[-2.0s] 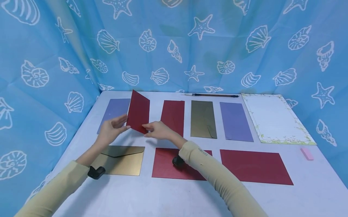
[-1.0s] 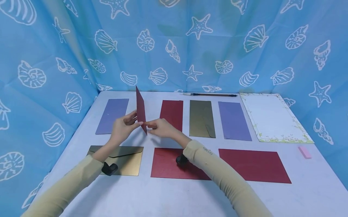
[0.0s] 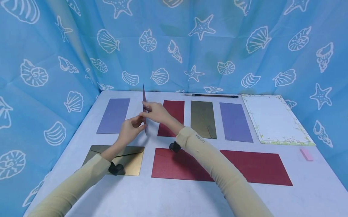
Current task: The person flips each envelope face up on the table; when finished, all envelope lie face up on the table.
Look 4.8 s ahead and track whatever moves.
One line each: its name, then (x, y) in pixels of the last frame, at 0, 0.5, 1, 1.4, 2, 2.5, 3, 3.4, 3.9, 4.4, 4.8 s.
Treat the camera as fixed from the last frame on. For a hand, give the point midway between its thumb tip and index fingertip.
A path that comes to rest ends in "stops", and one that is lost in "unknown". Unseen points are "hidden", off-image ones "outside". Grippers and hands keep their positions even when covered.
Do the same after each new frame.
red envelope: (145, 108) (142, 106) (141, 112) (142, 116) stops
left hand: (149, 119) (146, 119) (146, 124) (147, 127) (147, 131) (148, 131) (140, 132) (140, 132) (140, 132) (125, 130) (113, 129)
right hand: (145, 108) (145, 108) (149, 114) (153, 118) (151, 124) (151, 125) (152, 132) (151, 133) (151, 132) (146, 132) (136, 131)

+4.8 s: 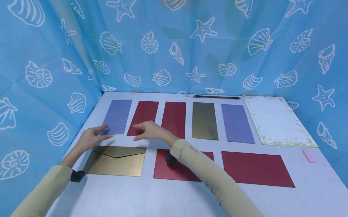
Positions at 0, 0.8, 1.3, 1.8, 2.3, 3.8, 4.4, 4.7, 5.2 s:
purple envelope: (116, 116) (116, 116) (116, 116) (114, 114) (118, 110) (119, 106) (115, 116) (115, 117) (116, 119)
left hand: (116, 129) (109, 129) (109, 129) (106, 122) (113, 115) (121, 120) (119, 129) (119, 130) (122, 132)
right hand: (138, 132) (120, 135) (121, 136) (120, 135) (122, 133) (121, 112) (122, 121) (123, 124) (124, 131)

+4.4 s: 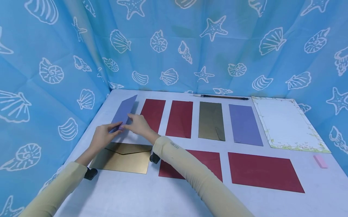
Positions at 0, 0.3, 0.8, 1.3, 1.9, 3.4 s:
left hand: (127, 126) (127, 127) (129, 130) (128, 130) (121, 131) (131, 129)
right hand: (130, 119) (131, 121) (131, 129) (131, 129) (126, 133) (138, 131)

